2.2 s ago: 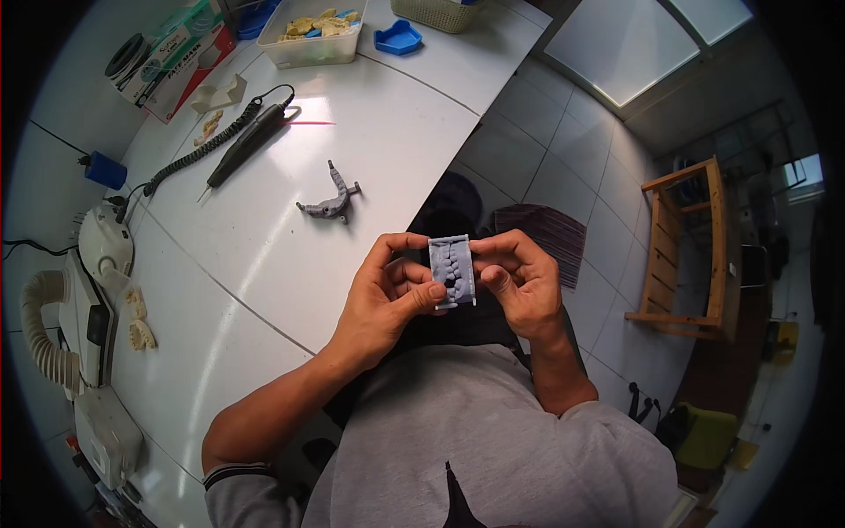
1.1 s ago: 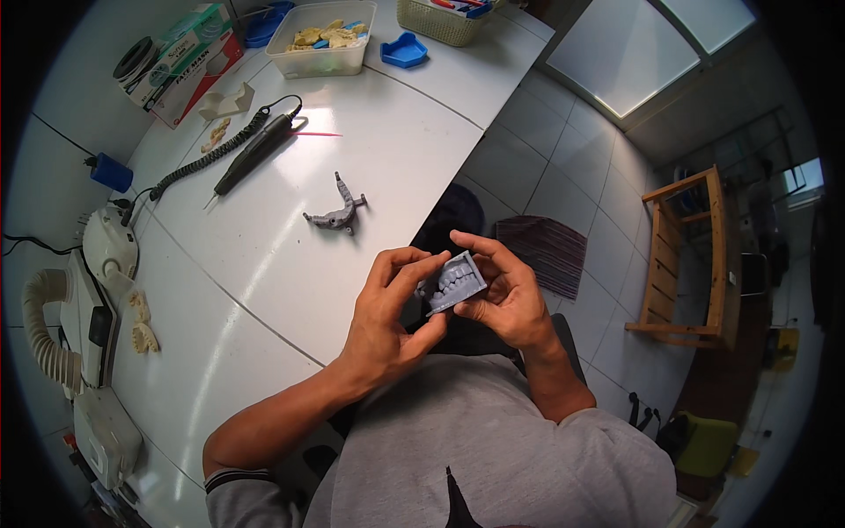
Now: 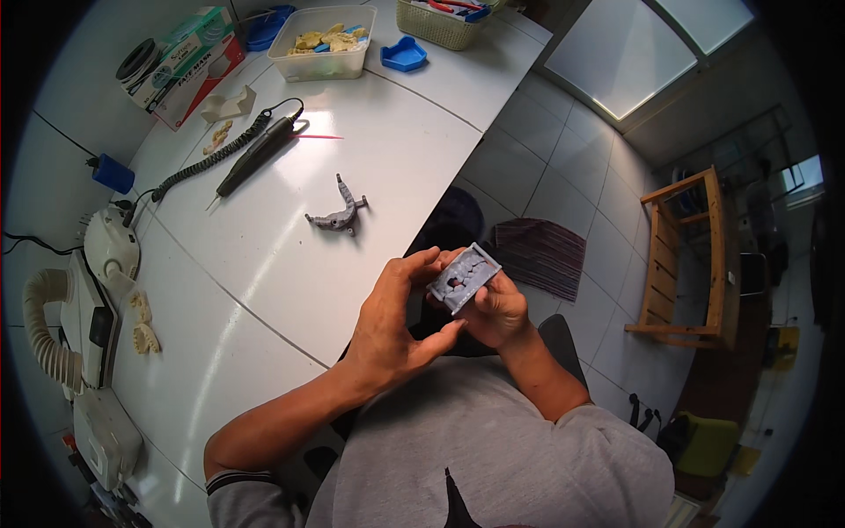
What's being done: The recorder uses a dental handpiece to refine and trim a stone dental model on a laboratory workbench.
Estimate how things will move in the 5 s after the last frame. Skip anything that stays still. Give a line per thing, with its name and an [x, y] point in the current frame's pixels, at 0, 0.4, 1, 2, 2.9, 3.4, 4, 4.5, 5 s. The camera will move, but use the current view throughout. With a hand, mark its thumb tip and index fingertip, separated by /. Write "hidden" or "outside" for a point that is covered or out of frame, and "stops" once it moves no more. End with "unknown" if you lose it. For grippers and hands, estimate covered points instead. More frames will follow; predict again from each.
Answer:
grey upper and lower dental model set: [463, 277] [496, 260] [477, 313] [447, 296] [452, 293] [458, 299] [455, 303] [440, 280] [414, 243]
left hand: [455, 324]/[435, 248] [455, 335]/[438, 256] [459, 355]/[472, 271] [426, 328]/[434, 275] [432, 322]/[436, 270] [434, 325]/[443, 276] [434, 323]/[446, 277] [413, 303]/[433, 248] [412, 272]/[399, 221]
right hand: [482, 292]/[448, 255] [533, 254]/[475, 259] [506, 285]/[422, 287] [509, 314]/[470, 243] [457, 321]/[460, 261] [463, 322]/[461, 269] [463, 315]/[454, 274] [457, 291]/[439, 252] [430, 264]/[428, 211]

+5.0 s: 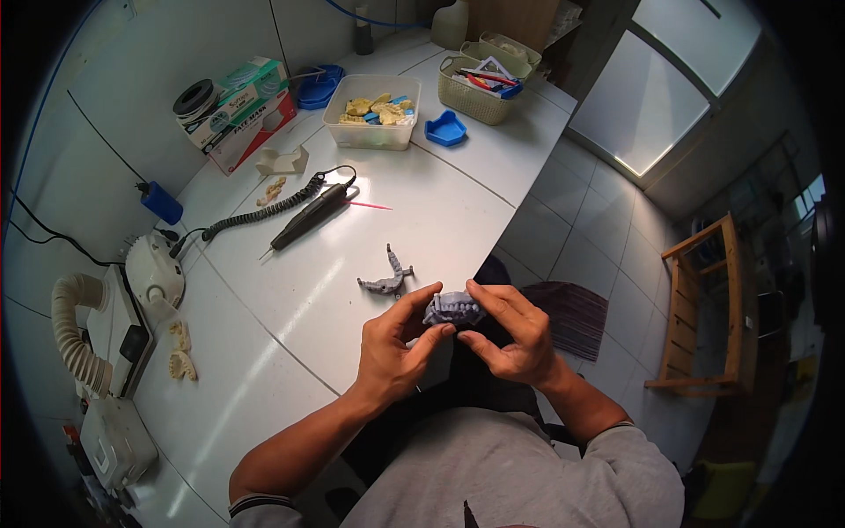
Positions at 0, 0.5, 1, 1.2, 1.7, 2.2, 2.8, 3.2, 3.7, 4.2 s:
grey upper and lower dental model set: [453, 309] [460, 310] [459, 315] [459, 315] [460, 317] [460, 316] [465, 321] stops
right hand: [466, 328]/[468, 282] [483, 317]/[481, 297] [481, 324]/[478, 305] [482, 322]/[476, 304] [488, 316]/[476, 301] [468, 349]/[473, 300] [490, 319]/[480, 305] [488, 322]/[480, 306] [486, 343]/[484, 303] [473, 341]/[484, 304]

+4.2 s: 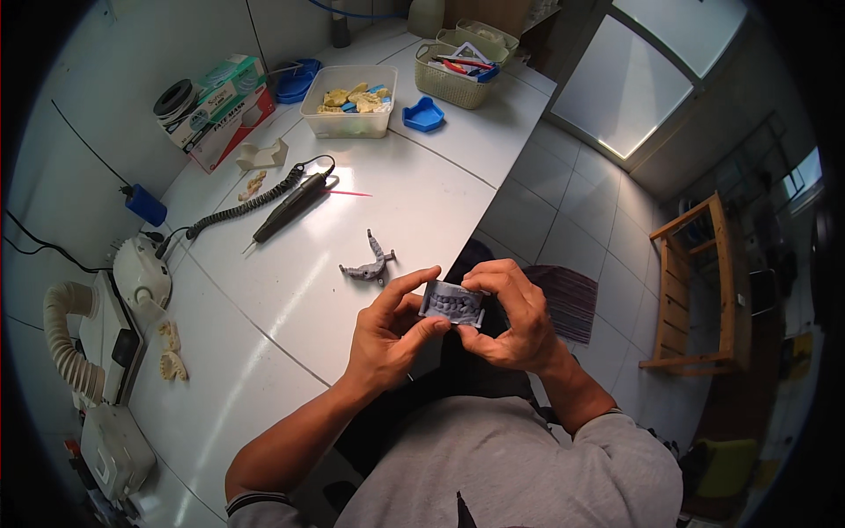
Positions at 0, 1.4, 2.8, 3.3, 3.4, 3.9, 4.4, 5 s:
grey upper and lower dental model set: [453, 304] [449, 300] [467, 135] stops
left hand: [443, 322]/[434, 267] [441, 319]/[429, 266] [474, 406]/[472, 373] [473, 409]/[471, 371] [473, 410]/[471, 372] [469, 403]/[473, 372] [490, 380]/[504, 367] [477, 365]/[497, 354]
right hand: [459, 323]/[468, 284] [458, 320]/[462, 278] [470, 150]/[472, 124] [469, 152]/[469, 132] [468, 152]/[469, 127] [430, 88]/[430, 63] [380, 63]/[382, 59] [387, 55]/[391, 64]

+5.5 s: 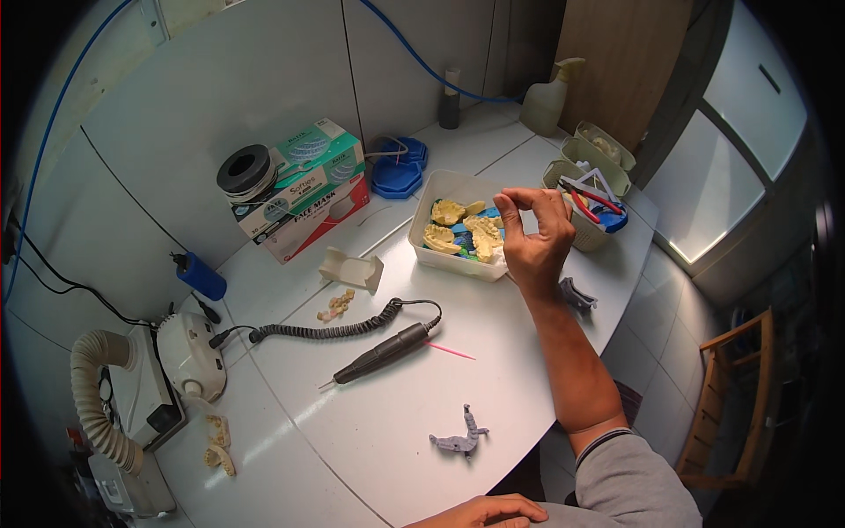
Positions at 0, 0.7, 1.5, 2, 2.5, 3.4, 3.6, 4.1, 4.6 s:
grey curved dental arch model: [462, 440] [462, 440] [473, 424] [357, 345] [406, 327] [379, 330] [379, 329] [371, 335] [379, 339]
left hand: [529, 524]/[542, 519] outside [378, 453]/[376, 394] [371, 366]/[349, 335] [401, 357]/[385, 343] [380, 357]/[355, 333] [384, 363]/[366, 343] [365, 355]/[353, 339] [371, 355]/[351, 329]
right hand: [502, 199]/[505, 194] [515, 325]/[510, 323] [469, 432]/[475, 413] [386, 375]/[401, 257] [377, 299]/[407, 309] [369, 322]/[386, 304] [371, 309]/[391, 304] [365, 322]/[360, 301] [395, 296]/[393, 275]

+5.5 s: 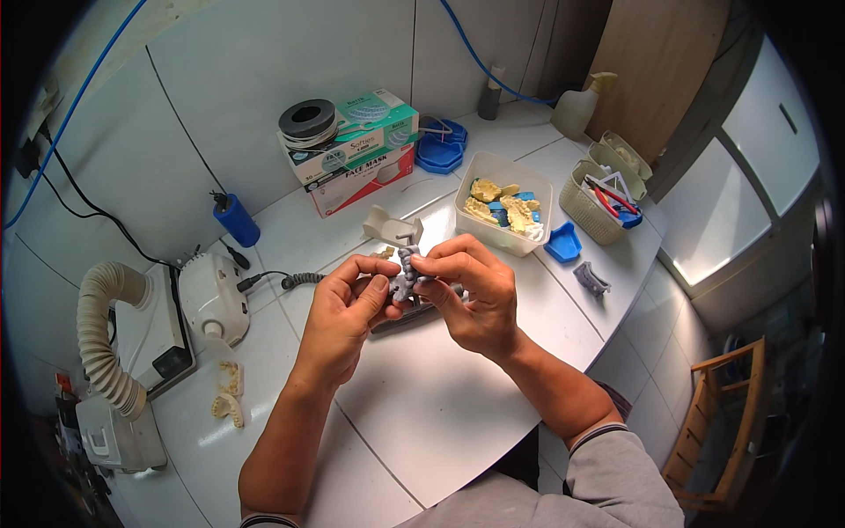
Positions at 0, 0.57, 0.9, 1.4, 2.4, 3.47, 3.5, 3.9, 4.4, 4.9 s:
grey curved dental arch model: [408, 276] [400, 271] [409, 280] [408, 284] [391, 253] [411, 265] [411, 264] [397, 275] [546, 308] [548, 307]
left hand: [384, 273]/[394, 270] [412, 301]/[408, 266] [406, 308]/[408, 282] [400, 311]/[403, 283] [380, 278]/[384, 247] [393, 290]/[402, 267] [391, 290]/[400, 268] [379, 313]/[398, 278] [332, 302]/[343, 251] [322, 310]/[326, 247]
right hand: [414, 286]/[411, 248] [423, 285]/[428, 236] [416, 289]/[407, 265] [421, 285]/[413, 272] [417, 289]/[422, 258] [409, 285]/[425, 233] [408, 286]/[425, 238] [419, 292]/[427, 280] [557, 311]/[560, 306] [553, 213]/[555, 206]

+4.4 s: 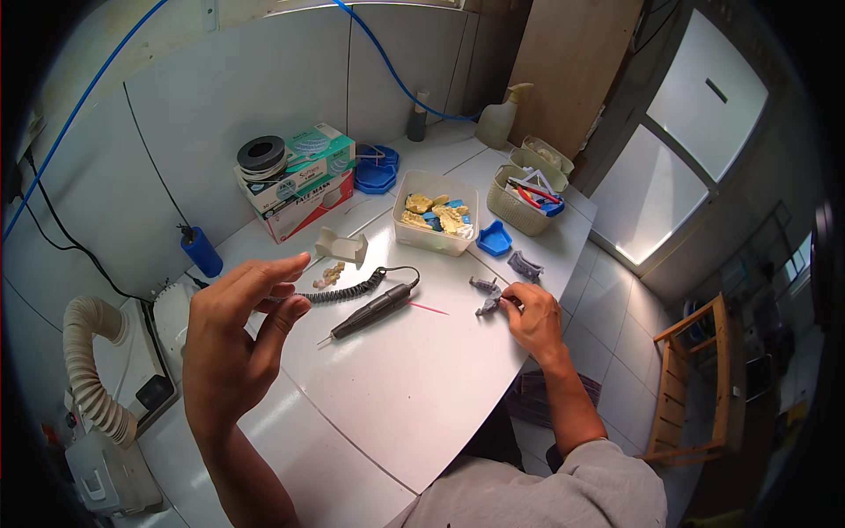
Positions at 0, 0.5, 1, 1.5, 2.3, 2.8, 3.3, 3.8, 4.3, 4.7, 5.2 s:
yellow stone dental model: [448, 218] [448, 218] [448, 218] [448, 218] [446, 222] [444, 203] [349, 294] [310, 354] [301, 365] [295, 366] [292, 369]
left hand: [304, 300]/[309, 256] [299, 303]/[298, 251] [303, 306]/[300, 254] [310, 313]/[307, 256] [321, 328]/[314, 261] [319, 322]/[311, 253] [341, 309]/[317, 252] [338, 389]/[307, 351] [307, 383]/[288, 361] [351, 401]/[291, 343] [334, 394]/[287, 344]
right hand: [502, 301]/[504, 296] [484, 215]/[485, 209] [464, 214]/[455, 208] [458, 207]/[457, 205] [438, 215]/[438, 210] [442, 185]/[447, 184] [368, 249]/[373, 248] [333, 337]/[341, 333] [337, 362]/[342, 360] [336, 379]/[338, 371] [346, 374]/[344, 366]

